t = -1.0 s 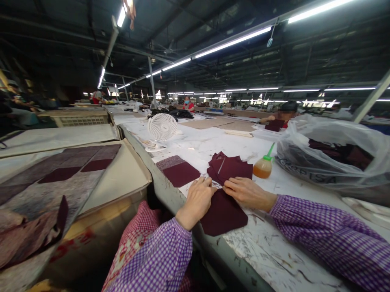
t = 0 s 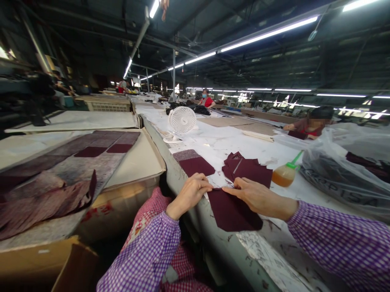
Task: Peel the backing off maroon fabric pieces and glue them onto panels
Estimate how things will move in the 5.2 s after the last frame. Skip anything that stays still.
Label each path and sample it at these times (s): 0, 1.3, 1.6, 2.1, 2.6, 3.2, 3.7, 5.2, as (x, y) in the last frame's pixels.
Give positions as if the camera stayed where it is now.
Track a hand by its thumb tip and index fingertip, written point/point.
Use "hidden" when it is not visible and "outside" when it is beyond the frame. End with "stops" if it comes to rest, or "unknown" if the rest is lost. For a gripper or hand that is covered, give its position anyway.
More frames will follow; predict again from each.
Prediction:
maroon fabric piece: (233, 212) (247, 175) (250, 168) stops
maroon fabric piece: (194, 163) (194, 163) (192, 160) (195, 159) (190, 161) (186, 167) (233, 204) (238, 211)
left hand: (212, 187)/(215, 191) (202, 170)/(204, 171) (210, 174)/(209, 174) (198, 166)/(201, 167) (182, 154)/(182, 155) (182, 157)/(181, 161) (228, 191)/(231, 193) (227, 188)/(234, 190)
right hand: (245, 193)/(222, 188) (253, 163)/(248, 157) (248, 158)/(245, 153) (210, 159)/(208, 161) (202, 167)/(199, 164) (206, 168)/(203, 166) (236, 192)/(228, 177) (248, 186)/(240, 186)

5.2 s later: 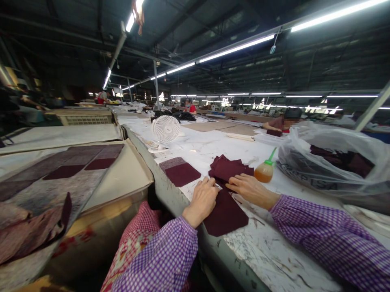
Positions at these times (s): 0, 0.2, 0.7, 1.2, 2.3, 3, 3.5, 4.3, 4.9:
maroon fabric piece: (225, 214) (225, 215) (221, 213) (219, 215) (230, 176) (233, 170) stops
maroon fabric piece: (180, 171) (180, 171) (180, 171) (180, 171) (180, 171) (175, 168) (163, 177) (227, 219) (229, 219)
left hand: (214, 192)/(221, 193) (214, 191)/(221, 191) (200, 192)/(202, 197) (197, 193)/(198, 197) (190, 179)/(191, 180) (169, 164)/(171, 166) (163, 168)/(162, 172) (215, 190)/(219, 189) (217, 191)/(221, 192)
right hand: (233, 188)/(226, 188) (231, 189)/(220, 190) (228, 193)/(215, 194) (223, 194)/(203, 192) (236, 167)/(233, 165) (185, 173)/(184, 173) (185, 171)/(183, 169) (228, 198)/(218, 186) (231, 188)/(227, 190)

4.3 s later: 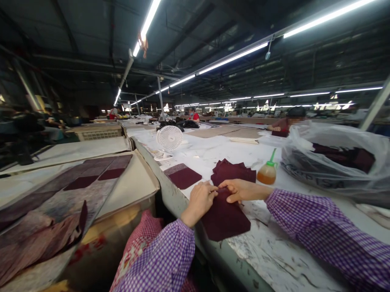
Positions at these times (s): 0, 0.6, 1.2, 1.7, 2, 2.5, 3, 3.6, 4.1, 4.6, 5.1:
maroon fabric piece: (224, 217) (226, 218) (226, 218) (227, 219) (223, 217) (220, 219) (220, 219) (230, 180) (234, 175) stops
maroon fabric piece: (183, 176) (183, 176) (183, 176) (183, 176) (183, 176) (183, 176) (183, 176) (181, 172) (181, 172) (197, 179) (190, 177)
left hand: (216, 192)/(220, 191) (218, 194)/(222, 194) (215, 194)/(223, 196) (215, 196)/(222, 197) (205, 198)/(210, 201) (202, 199)/(203, 202) (187, 188)/(191, 189) (185, 185)/(190, 181) (190, 180)/(192, 181) (190, 181)/(193, 181) (177, 174)/(178, 174)
right hand: (228, 200)/(218, 189) (231, 190)/(227, 192) (228, 192)/(229, 195) (229, 193)/(223, 196) (230, 197)/(219, 199) (225, 200)/(208, 198) (217, 197)/(200, 196) (234, 168)/(233, 168) (240, 161)/(238, 159) (206, 176)/(204, 179) (199, 185)/(199, 183)

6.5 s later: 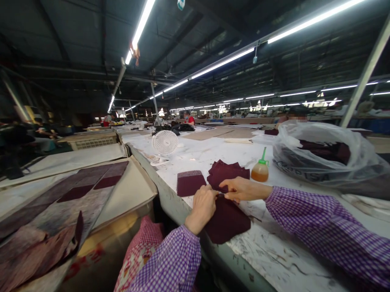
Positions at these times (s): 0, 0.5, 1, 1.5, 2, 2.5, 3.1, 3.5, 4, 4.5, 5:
maroon fabric piece: (225, 220) (227, 222) (226, 222) (222, 221) (220, 223) (218, 225) (217, 188) (226, 180) (227, 176) stops
maroon fabric piece: (191, 183) (191, 183) (191, 183) (191, 183) (191, 183) (191, 183) (191, 183) (191, 183) (191, 183) (138, 180) (198, 203)
left hand: (215, 197)/(219, 197) (216, 197)/(222, 199) (216, 199)/(222, 202) (202, 201)/(207, 205) (201, 204)/(203, 208) (193, 203)/(195, 208) (196, 192)/(196, 193) (197, 193)/(197, 194) (185, 184)/(187, 185) (135, 180)/(135, 182) (205, 212)/(207, 216)
right hand: (227, 197)/(220, 191) (228, 193)/(224, 196) (230, 196)/(226, 198) (225, 199)/(217, 202) (223, 204)/(206, 204) (217, 203)/(197, 206) (222, 178)/(221, 178) (229, 173)/(225, 175) (208, 174)/(206, 176) (194, 184)/(193, 181) (207, 195)/(204, 185)

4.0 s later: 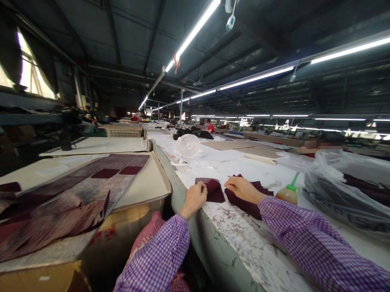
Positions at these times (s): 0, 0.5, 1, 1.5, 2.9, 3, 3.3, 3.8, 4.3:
maroon fabric piece: (211, 190) (165, 175) (219, 212) (236, 222) (245, 243) (245, 245) (247, 243) (244, 242) (243, 244)
left hand: (205, 189)/(207, 190) (162, 174)/(162, 176) (228, 222)/(229, 228) (226, 204)/(230, 202) (234, 212)/(238, 217) (234, 213)/(239, 218) (233, 215)/(238, 219) (222, 215)/(224, 220) (220, 217)/(221, 221)
right hand: (229, 185)/(226, 187) (213, 192)/(211, 188) (229, 206)/(224, 195) (248, 223)/(234, 205) (247, 212)/(246, 214) (247, 214)/(247, 217) (252, 212)/(247, 214) (249, 219)/(240, 221) (248, 221)/(226, 215)

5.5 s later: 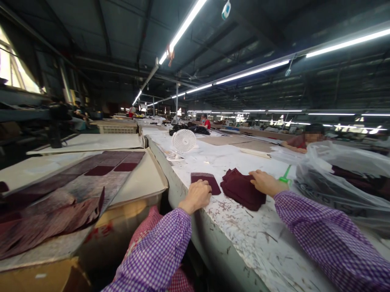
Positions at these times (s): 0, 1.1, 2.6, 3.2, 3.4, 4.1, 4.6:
maroon fabric piece: (206, 182) (194, 177) (196, 183) (193, 186) (183, 181) (202, 169) (199, 187)
maroon fabric piece: hidden (202, 186) (199, 183) (200, 183) (197, 178) (220, 158) (234, 157)
left hand: (211, 193)/(211, 196) (184, 173)/(184, 174) (193, 177)/(193, 170) (185, 173)/(185, 174) (171, 170)/(172, 172) (199, 176)/(203, 175) (211, 196)/(216, 194)

